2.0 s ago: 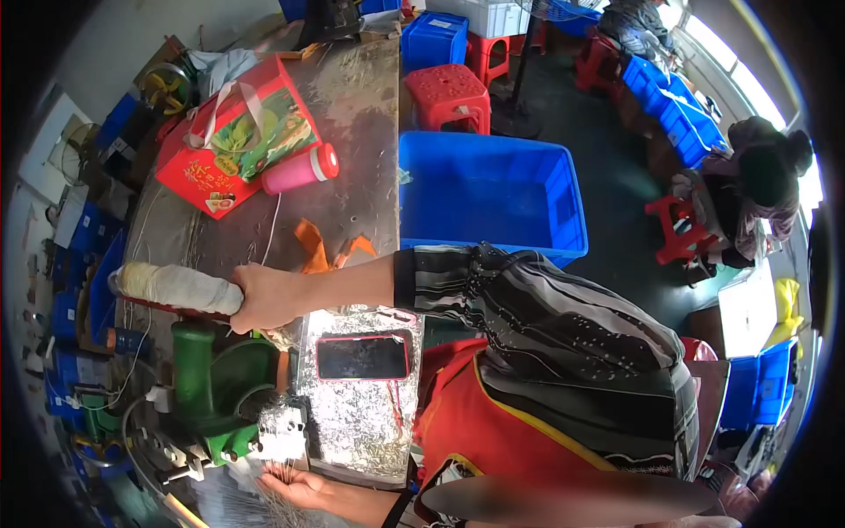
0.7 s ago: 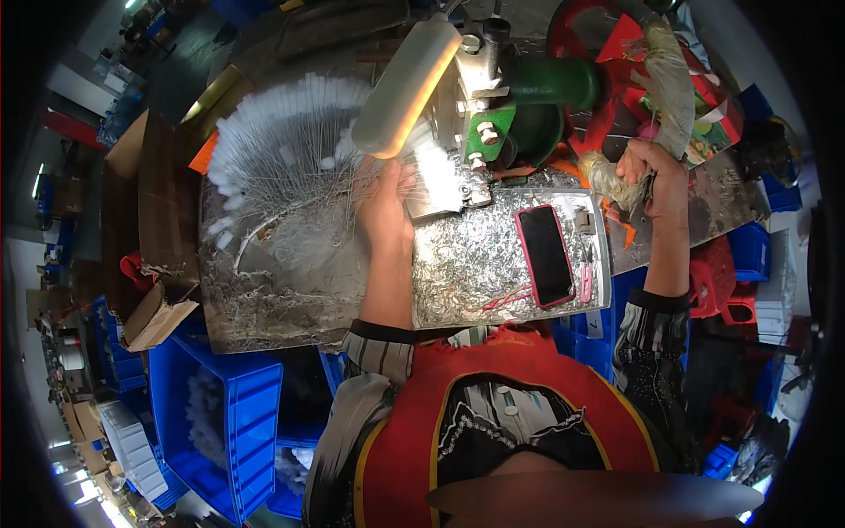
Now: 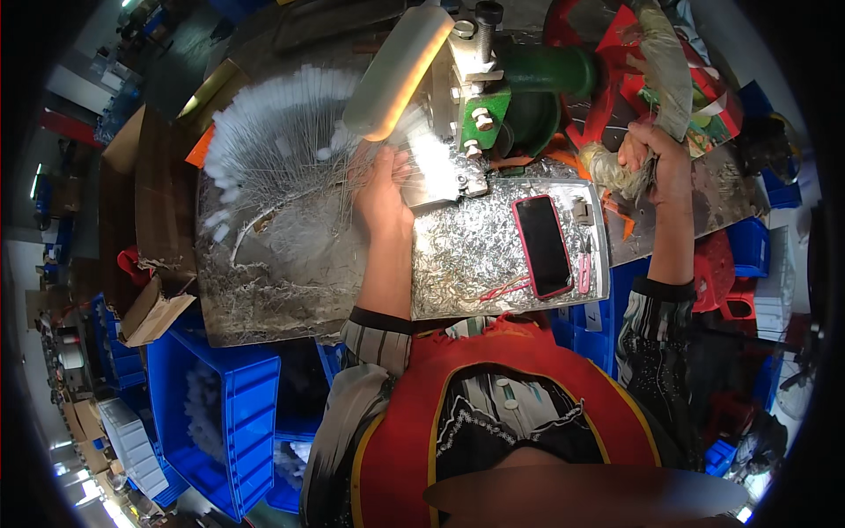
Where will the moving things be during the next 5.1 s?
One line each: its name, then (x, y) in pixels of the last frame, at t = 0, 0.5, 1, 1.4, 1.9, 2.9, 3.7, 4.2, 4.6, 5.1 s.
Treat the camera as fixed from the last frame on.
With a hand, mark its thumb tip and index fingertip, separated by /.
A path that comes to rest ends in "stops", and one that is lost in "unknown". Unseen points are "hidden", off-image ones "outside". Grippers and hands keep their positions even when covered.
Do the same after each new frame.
bunch of white wire-stem brushes: (412, 156) (406, 155) (413, 152) (408, 149) (409, 147) (410, 149) (408, 146) (404, 145) (404, 143) (400, 139)
left hand: (387, 150)/(388, 149) (376, 149)/(364, 145) (383, 145)/(374, 141) (382, 142)/(373, 138) (383, 138)/(380, 138) (393, 147)/(395, 149) (384, 143)/(383, 143) (384, 141)/(374, 136) stops
right hand: (636, 124)/(645, 154) (626, 136)/(631, 159) (616, 146)/(620, 170) (626, 136)/(630, 159) (616, 145)/(614, 162) (632, 131)/(637, 156) (632, 131)/(639, 159) (622, 142)/(622, 163) (636, 127)/(644, 154) (622, 143)/(625, 165)

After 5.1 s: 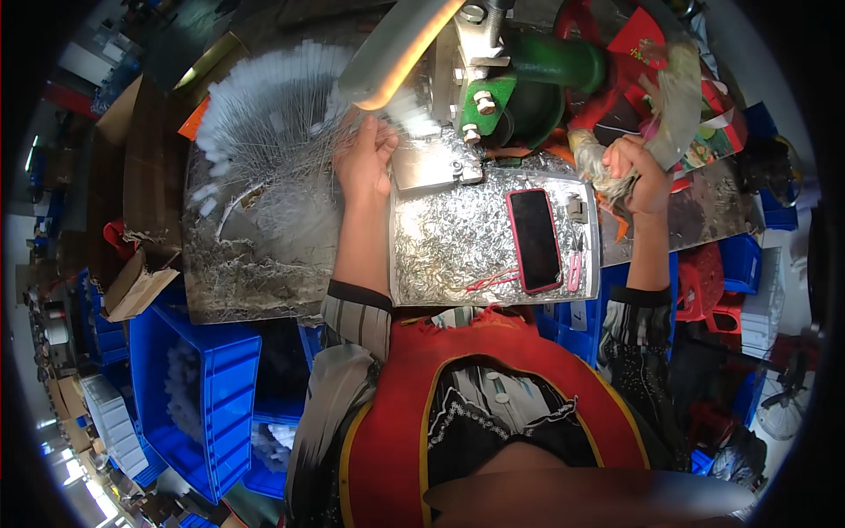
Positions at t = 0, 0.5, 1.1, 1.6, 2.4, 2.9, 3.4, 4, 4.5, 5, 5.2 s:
bunch of white wire-stem brushes: (396, 121) (394, 123) (363, 159) (355, 159) (289, 194) (317, 243) (340, 200) (201, 248) (198, 257) stops
left hand: (373, 119)/(364, 115) (369, 117)/(359, 113) (346, 178)/(369, 173) (403, 233)/(365, 185) (303, 244)/(286, 222) (338, 223)/(309, 207) (328, 212)/(319, 200) (226, 279)/(191, 273) (278, 148)/(259, 145) (289, 122)/(247, 135) (290, 117)/(242, 134)
right hand: (625, 144)/(626, 167) (637, 134)/(641, 160) (601, 152)/(604, 145) (480, 241)/(481, 240) (412, 244)/(420, 242) (290, 231)/(260, 215) (288, 225)/(255, 201) (324, 182)/(322, 171) (323, 127)/(333, 118) (302, 148)/(307, 143) (306, 153)/(304, 145)

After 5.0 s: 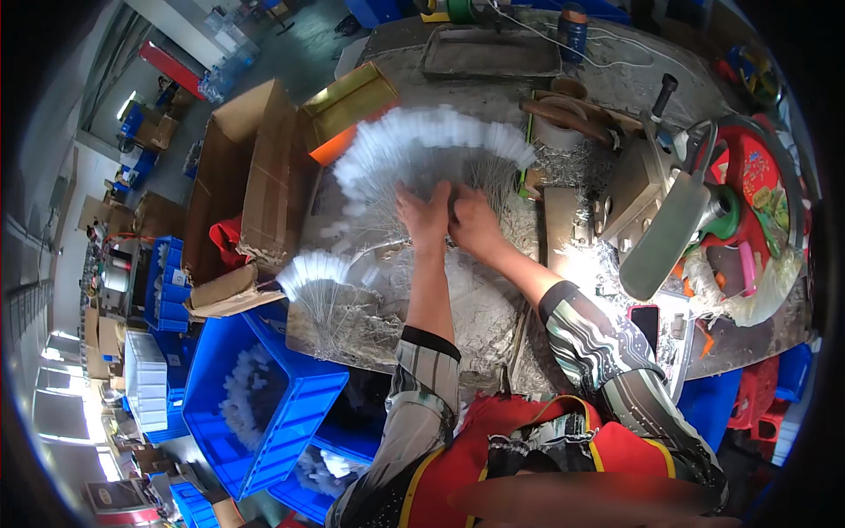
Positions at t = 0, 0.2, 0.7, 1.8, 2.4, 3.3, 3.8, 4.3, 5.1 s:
bunch of white wire-stem brushes: hidden hidden (396, 143) (364, 186) (351, 189) (355, 194) (356, 202) (350, 247) (424, 281)
left hand: (445, 185)/(395, 182) (447, 179)/(390, 179) (444, 160)/(428, 150) (381, 199)/(381, 201) (373, 193)/(375, 193) (384, 201)/(381, 191) (377, 205)/(381, 199) (385, 260)/(380, 243) (459, 295)/(446, 286)
right hand: (453, 214)/(457, 210) (456, 220)/(454, 211) (482, 190)/(483, 177) (420, 211)/(419, 205) (428, 193)/(426, 185) (420, 205)/(422, 202) (402, 217)/(407, 217) (397, 207)/(413, 212) (467, 272)/(460, 235)

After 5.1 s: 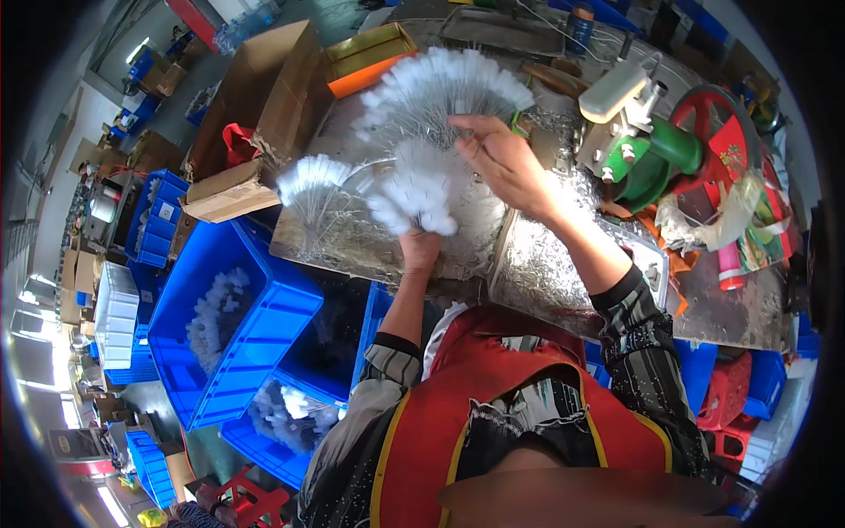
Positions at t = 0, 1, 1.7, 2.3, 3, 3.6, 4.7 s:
bunch of white wire-stem brushes: (416, 195) (419, 193) (418, 201) (433, 215) (438, 240) (430, 206) (430, 210)
left hand: (446, 213)/(436, 203) (462, 227)/(458, 215) (457, 234)/(458, 225) (470, 235)/(471, 230) (473, 244)/(474, 231) (409, 261)/(410, 253) (409, 216)/(417, 208)
right hand: (464, 144)/(460, 123) (459, 194)/(463, 196) (457, 198)/(463, 202) (496, 157)/(491, 173) (433, 249)/(451, 222) (426, 281)/(412, 256) (434, 260)/(439, 248)

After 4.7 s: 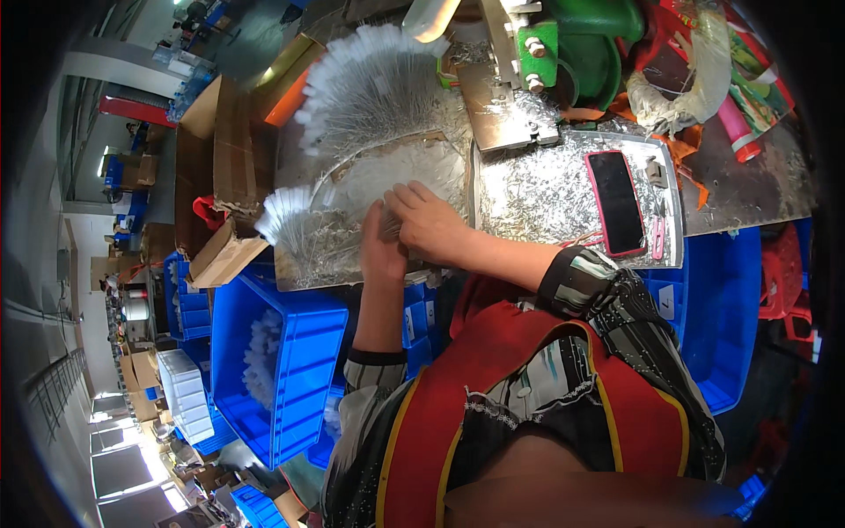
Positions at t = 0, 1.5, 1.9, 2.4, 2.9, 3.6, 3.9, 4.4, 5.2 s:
red handwheel with cloth-wrapped rim: (673, 53) (673, 53) (673, 53) (674, 32) (678, 32) (677, 37) (677, 29) stops
bunch of white wire-stem brushes: (389, 195) (456, 143) (479, 149) (484, 138) (486, 137) (484, 135) stops
left hand: (373, 210)/(380, 198) (437, 131)/(438, 119) (453, 133)/(454, 121) (457, 119)/(460, 106) (462, 114)/(462, 103) (461, 113)/(460, 101) (461, 112)/(459, 101) (461, 112)/(457, 100) (456, 109)/(453, 97)
right hand: (411, 242)/(412, 229) (464, 155)/(471, 121) (618, 146)/(618, 132) (673, 97)/(669, 97) (690, 81)/(689, 86) (675, 97)/(671, 99) (691, 76)/(695, 94) (680, 93)/(678, 96) (683, 79)/(683, 84)

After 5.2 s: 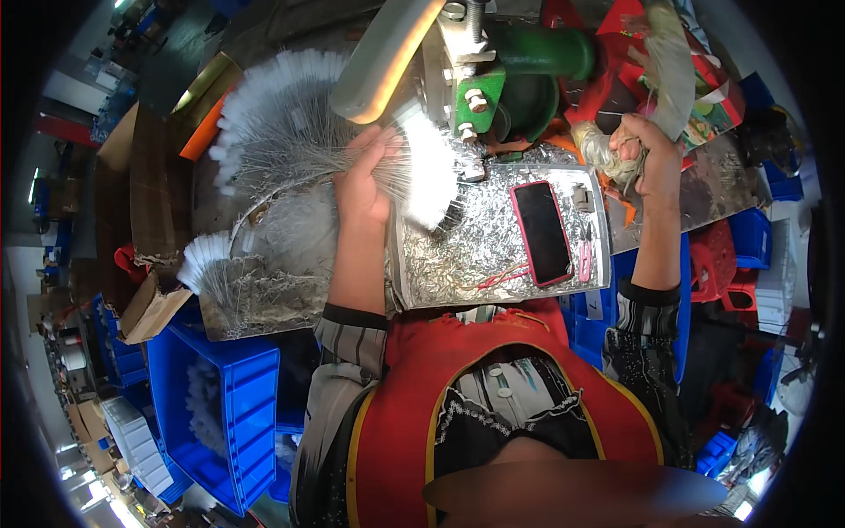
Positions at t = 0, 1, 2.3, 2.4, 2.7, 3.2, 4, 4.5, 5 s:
left hand: (380, 145)/(376, 130) (384, 140)/(373, 127) (379, 141)/(368, 131) (378, 140)/(366, 130) (376, 138)/(365, 130) (396, 155)/(392, 143) (388, 152)/(383, 137) stops
right hand: (628, 117)/(626, 121) (639, 111)/(647, 140) (636, 114)/(637, 132) (640, 111)/(645, 137) (631, 117)/(635, 139) (611, 132)/(605, 141) (630, 120)/(631, 131) (611, 132)/(608, 135) (634, 117)/(631, 126)

